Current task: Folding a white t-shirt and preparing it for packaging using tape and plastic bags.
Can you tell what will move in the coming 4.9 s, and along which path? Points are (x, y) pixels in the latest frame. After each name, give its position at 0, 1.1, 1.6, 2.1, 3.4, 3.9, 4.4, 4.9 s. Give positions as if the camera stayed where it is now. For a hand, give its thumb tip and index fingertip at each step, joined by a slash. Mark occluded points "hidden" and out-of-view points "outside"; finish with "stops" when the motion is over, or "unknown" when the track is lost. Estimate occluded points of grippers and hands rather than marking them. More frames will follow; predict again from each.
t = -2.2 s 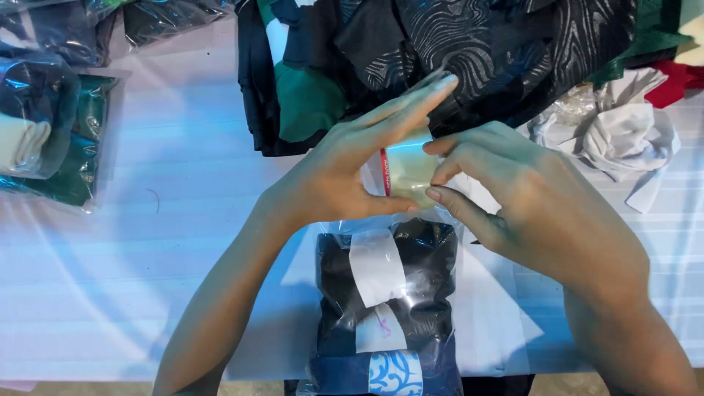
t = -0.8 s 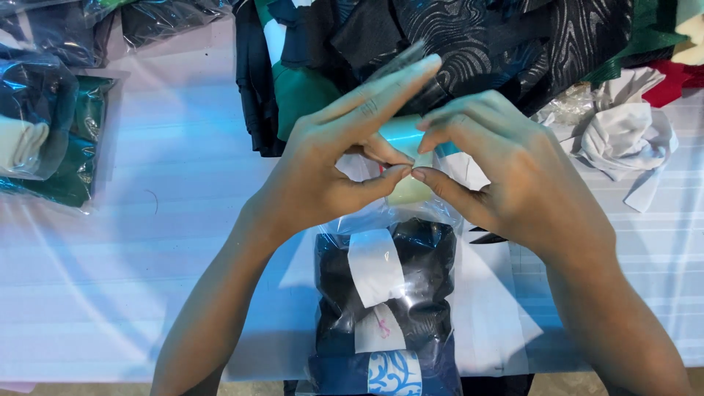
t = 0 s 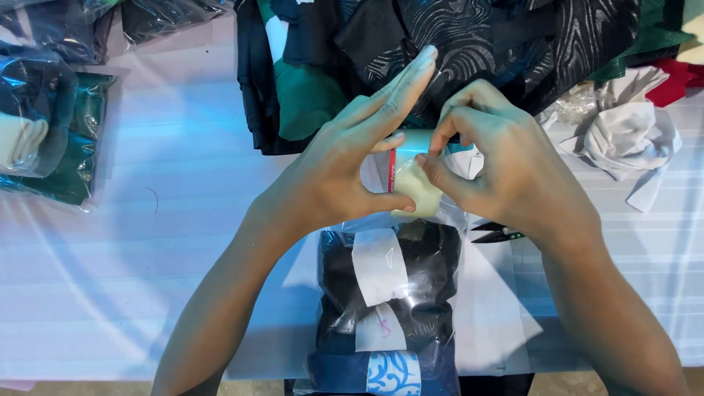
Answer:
clear tape roll with red core: (418, 172) (429, 186) (473, 193) (624, 164) (629, 160) stops
clear plastic bag of dark rolled garments: (388, 303) (388, 303) (388, 303) (388, 303) (395, 296) (394, 300) (394, 288) (391, 296)
short strip of clear tape: (412, 56) (428, 73) (408, 77) hidden (591, 80) (651, 134) (590, 126) (626, 163)
left hand: (424, 208)/(428, 74) (425, 202)/(437, 89) (418, 201)/(427, 98) (416, 183)/(386, 64) (367, 168)/(346, 115) (316, 174)/(315, 169) (338, 207)/(345, 196) (320, 216)/(318, 178)
right hand: (423, 164)/(436, 156) (433, 159)/(463, 212) (489, 234)/(474, 202) (587, 192)/(611, 167) (489, 188)/(601, 93) (485, 190)/(660, 147) (462, 210)/(586, 145) (487, 216)/(610, 172)

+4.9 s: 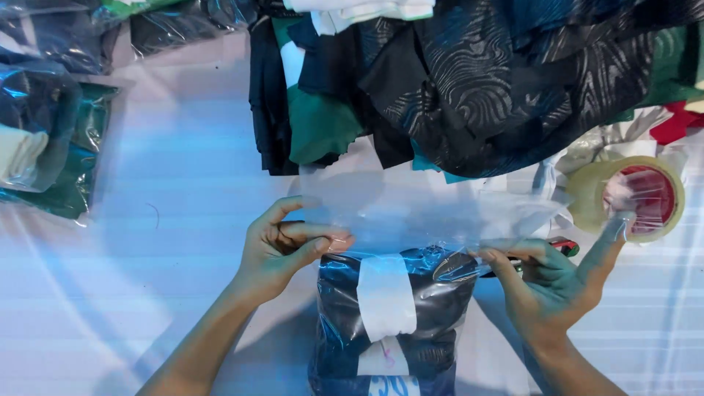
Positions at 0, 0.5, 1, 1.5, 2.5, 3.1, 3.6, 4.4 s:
clear plastic bag of dark rolled garments: (391, 321) (387, 321) (380, 336) (388, 334) (393, 265) (388, 268) stops
short strip of clear tape: (631, 209) (617, 210) (541, 217) (542, 223) hidden hidden (559, 132) (609, 62)
left hand: (324, 245)/(323, 205) (315, 253)/(322, 250) (290, 266)/(329, 249) outside/(414, 356) (396, 366)/(382, 300) (346, 294)/(348, 283) (306, 259)/(311, 242) (465, 279)/(434, 208)
right hand: (490, 249)/(617, 219) (495, 251)/(602, 203) (487, 267)/(539, 220) (490, 261)/(539, 228) (409, 301)/(410, 291) (452, 315)/(440, 259) (475, 239)/(540, 163) (459, 138)/(583, 69)

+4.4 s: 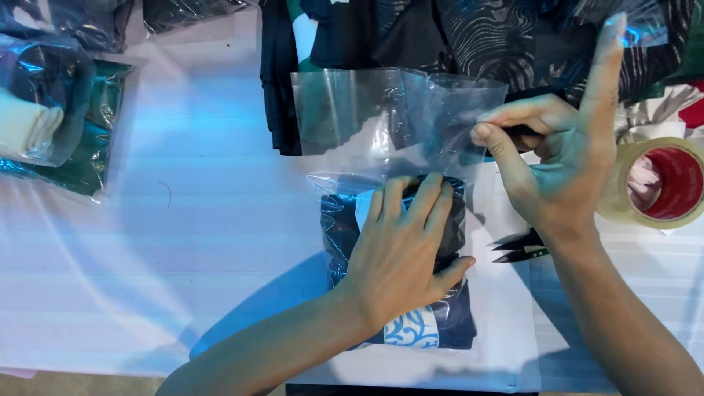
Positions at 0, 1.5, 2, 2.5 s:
clear plastic bag of dark rolled garments: (396, 253) (412, 200) (414, 226) (416, 225)
left hand: (475, 263)/(445, 190) (350, 136)/(315, 116) (345, 189)/(277, 185) (354, 161)/(326, 132)
right hand: (473, 117)/(610, 35) (511, 157)/(674, 66) (497, 230)/(680, 190) (500, 255)/(658, 115)

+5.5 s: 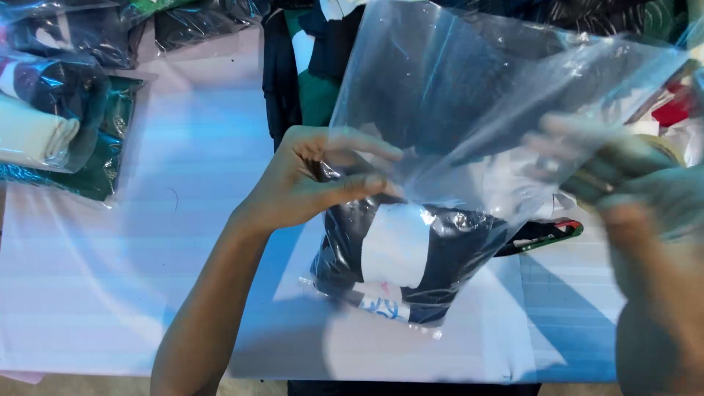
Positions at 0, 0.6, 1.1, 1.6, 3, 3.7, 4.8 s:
clear plastic bag of dark rolled garments: (401, 251) (385, 261) (376, 264) (382, 274) (378, 297) (377, 301) (363, 235)
short strip of clear tape: hidden (599, 94) (553, 128) (577, 129) (509, 195) (517, 215) hidden
left hand: (381, 193)/(400, 164) (332, 204)/(343, 174) (316, 225)/(329, 189) (312, 223)/(335, 210) (387, 355)/(370, 293) (388, 350)/(366, 313) (370, 286)/(365, 236)
right hand: (557, 202)/(664, 87) (476, 182)/(588, 110) (464, 212)/(556, 135) (494, 216)/(579, 145) (461, 257)/(496, 202) (481, 261)/(503, 217) (351, 285)/(392, 214)

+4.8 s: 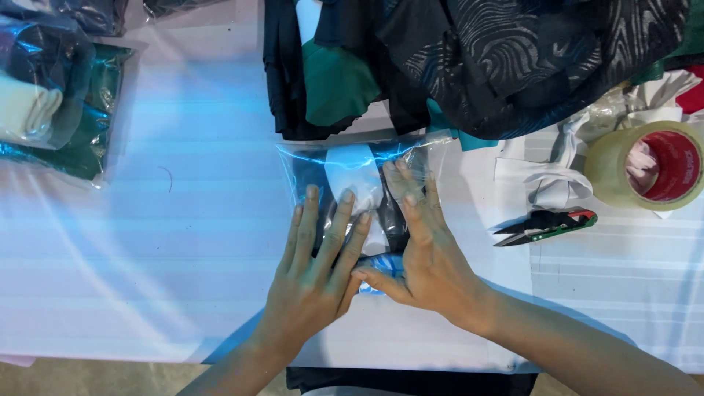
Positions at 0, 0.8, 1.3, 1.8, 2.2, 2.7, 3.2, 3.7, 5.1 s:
short strip of clear tape: hidden hidden (361, 257) (365, 250) (362, 247) (361, 242) (360, 238) hidden hidden
left hand: (374, 271)/(371, 218) (372, 304)/(359, 246) (374, 313)/(344, 263) (371, 308)/(334, 281) (367, 308)/(331, 285) (369, 304)/(362, 260) (368, 305)/(361, 254) (367, 307)/(360, 257) (311, 236)/(308, 192)
right hand: (354, 269)/(402, 195) (376, 251)/(411, 194) (375, 278)/(369, 262) (370, 276)/(374, 256) (364, 266)/(373, 249) (365, 258)/(370, 241) (364, 242)/(365, 233) (366, 208)/(379, 181) (413, 217)/(424, 180)

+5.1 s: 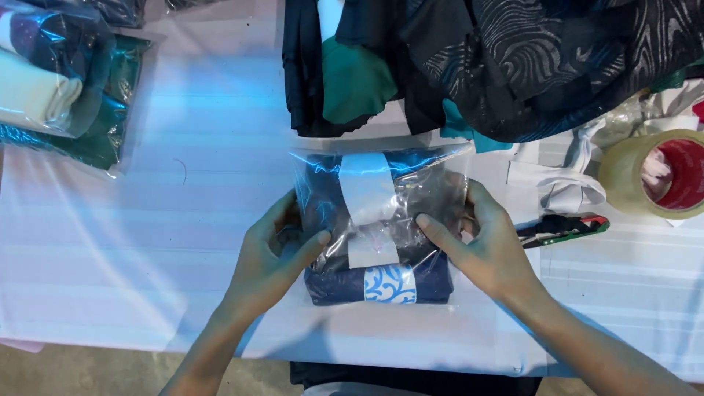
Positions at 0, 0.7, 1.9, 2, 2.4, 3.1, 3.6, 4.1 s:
clear plastic bag of dark rolled garments: (381, 225) (292, 211) (185, 87) (190, 92) stops
left hand: (325, 234)/(320, 191) (251, 240)/(229, 193) (290, 165)/(219, 77) (288, 186)/(235, 100) (426, 242)/(439, 197) (411, 205)/(411, 197) (411, 202)/(410, 199) (417, 204)/(416, 198)
right hand: (424, 219)/(436, 183) (420, 244)/(411, 190) (405, 245)/(395, 211) (405, 245)/(394, 217) (397, 241)/(404, 242) (413, 219)/(405, 216) (471, 214)/(448, 203) (567, 245)/(565, 207)

